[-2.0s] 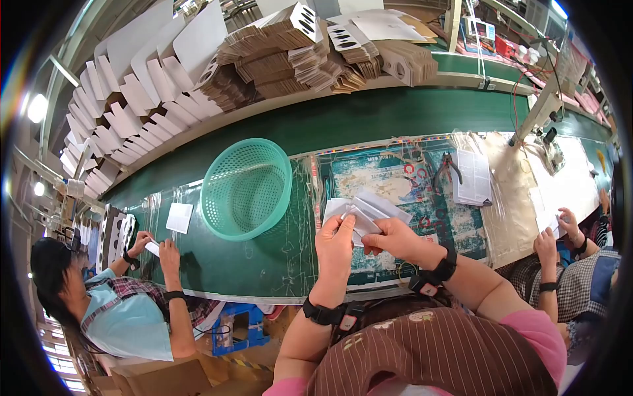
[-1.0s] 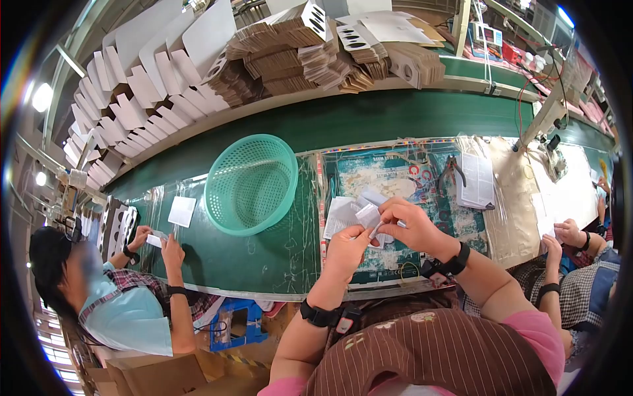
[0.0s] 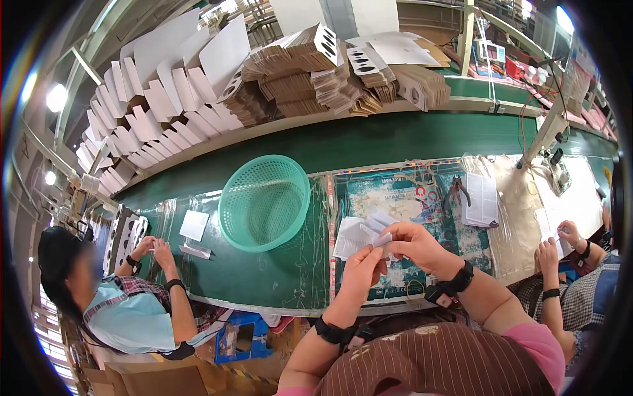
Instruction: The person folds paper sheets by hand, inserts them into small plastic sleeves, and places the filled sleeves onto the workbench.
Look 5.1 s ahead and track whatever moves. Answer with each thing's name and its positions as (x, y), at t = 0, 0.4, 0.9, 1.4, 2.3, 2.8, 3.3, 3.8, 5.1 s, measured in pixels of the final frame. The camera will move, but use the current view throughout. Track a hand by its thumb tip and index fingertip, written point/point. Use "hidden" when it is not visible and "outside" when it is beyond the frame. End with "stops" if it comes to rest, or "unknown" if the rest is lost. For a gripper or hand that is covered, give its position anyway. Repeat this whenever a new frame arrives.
white printed paper sheet: hidden hidden hidden hidden (386, 220) (379, 235) (372, 240) (377, 235) (386, 243)
left hand: (378, 250)/(383, 256) (375, 251)/(382, 259) (377, 252)/(387, 257) (376, 252)/(394, 261) (379, 236)/(382, 238) (378, 237)/(377, 250) (372, 236)/(378, 236) (357, 240)/(363, 250) (382, 251)/(385, 251)
right hand: (388, 248)/(379, 241) (393, 249)/(383, 248) (393, 249)/(394, 252) (382, 281)/(383, 272) (411, 219)/(411, 218) (397, 235)/(392, 243) (390, 250)/(390, 251) (402, 249)/(399, 242) (391, 251)/(392, 247)

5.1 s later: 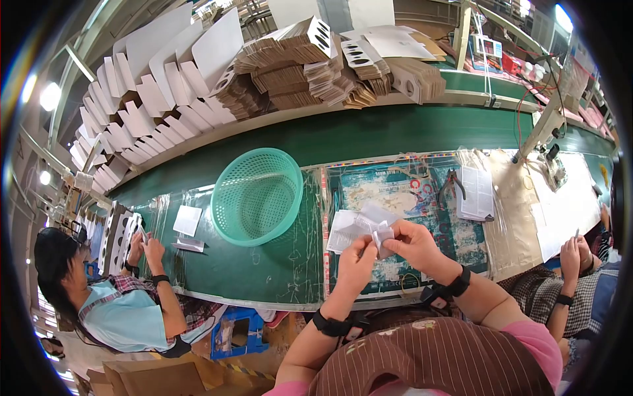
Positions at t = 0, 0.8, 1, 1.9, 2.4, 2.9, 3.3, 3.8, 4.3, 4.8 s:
white printed paper sheet: (381, 237) (373, 236) (372, 236) (376, 224) (368, 239) (373, 236) (375, 243) (377, 252) (382, 262) (378, 257)
left hand: (376, 244)/(379, 245) (362, 232)/(363, 233) (361, 233)/(363, 233) (383, 243)/(379, 251) (369, 243)/(369, 252) (374, 245)/(379, 253) (376, 259)/(381, 258) (376, 261)/(383, 261) (371, 264)/(377, 266) (372, 258)/(376, 265)
right hand: (385, 244)/(387, 241) (385, 253)/(386, 245) (385, 245)/(387, 245) (391, 230)/(398, 242) (389, 247)/(385, 249) (386, 249)/(386, 246) (385, 252)/(390, 251) (384, 259)/(379, 252) (388, 257)/(381, 257) (384, 253)/(382, 255)

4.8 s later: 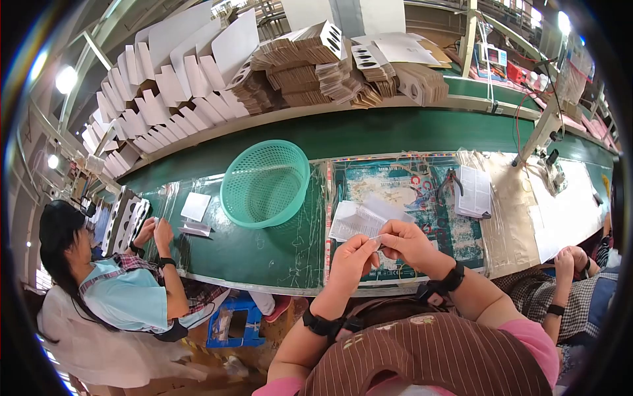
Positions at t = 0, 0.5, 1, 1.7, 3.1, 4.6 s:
white printed paper sheet: hidden hidden (374, 216) (373, 223) (376, 222) (363, 227)
left hand: (371, 241)/(374, 248) (361, 231)/(380, 242) (378, 250)/(374, 249) (356, 238)/(362, 240) (366, 239)/(368, 241) (359, 225)/(365, 230)
right hand: (382, 237)/(380, 239) (373, 264)/(374, 258) (388, 236)/(388, 229) (387, 232)/(388, 226) (391, 223)/(391, 220) (380, 242)/(374, 226)

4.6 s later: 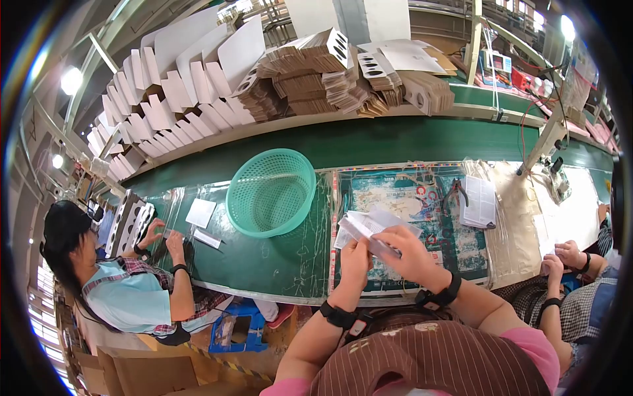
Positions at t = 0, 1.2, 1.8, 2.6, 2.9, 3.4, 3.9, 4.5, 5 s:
white printed paper sheet: (368, 238) (360, 244) (366, 243) (379, 241) (381, 245) (380, 242) (377, 241) (374, 235) (375, 233)
left hand: (365, 235)/(370, 241) (369, 241)/(377, 244) (370, 243)/(371, 250) (369, 242)/(376, 248) (369, 243)/(375, 246) (374, 244)/(377, 246) (362, 234)/(367, 237) (363, 229)/(368, 234) (374, 239)/(374, 251)
right hand: (384, 253)/(380, 237) (395, 258)/(387, 251) (385, 264)/(382, 256) (383, 250)/(387, 248) (385, 249)/(391, 245) (384, 250)/(391, 246) (388, 257)/(388, 251) (380, 251)/(381, 261) (396, 248)/(392, 242)

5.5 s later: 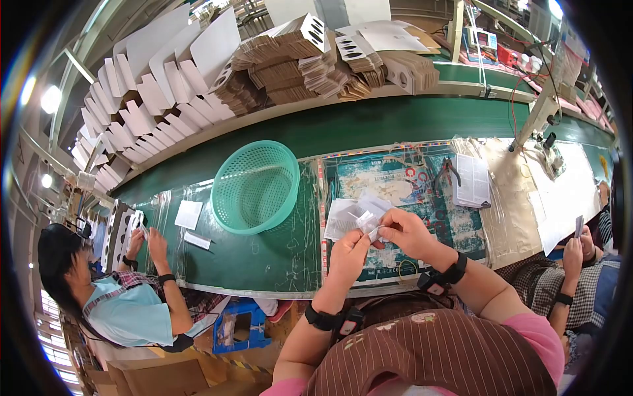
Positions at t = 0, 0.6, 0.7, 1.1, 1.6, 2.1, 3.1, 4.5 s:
white printed paper sheet: (369, 224) (374, 229) (376, 229) (379, 242) (380, 241) hidden hidden hidden
white printed paper sheet: hidden hidden hidden hidden hidden hidden (377, 209) (355, 222)
left hand: (368, 236)/(375, 241) (376, 240)/(380, 246) (375, 238)/(382, 244) (369, 237)/(381, 245) (373, 239)/(380, 252) (358, 227)/(381, 235) (359, 232)/(365, 229) (363, 227)/(366, 221)
right hand: (381, 233)/(384, 230) (383, 237)/(377, 229) (383, 237)/(375, 231) (388, 237)/(379, 238) (384, 234)/(383, 237) (375, 263)/(374, 256) (398, 208)/(401, 205) (377, 241)/(378, 238)

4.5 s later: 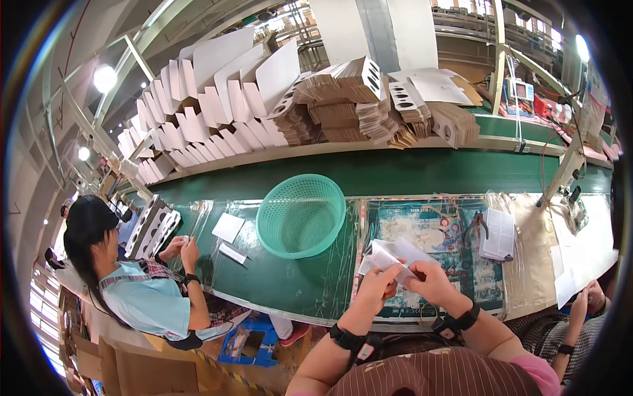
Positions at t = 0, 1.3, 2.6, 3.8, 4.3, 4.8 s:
white printed paper sheet: (390, 261) (408, 281) (390, 264) (395, 272) (402, 266) (400, 263)
left hand: (396, 267)/(400, 262) (412, 293)/(413, 291) (374, 261)/(389, 258) (394, 265)/(398, 273) (395, 272)/(401, 273) (396, 267)/(395, 276)
right hand: (407, 280)/(408, 278) (401, 263)/(403, 270) (423, 267)/(420, 261) (406, 292)/(401, 287) (409, 274)/(410, 272) (408, 275)/(413, 270)

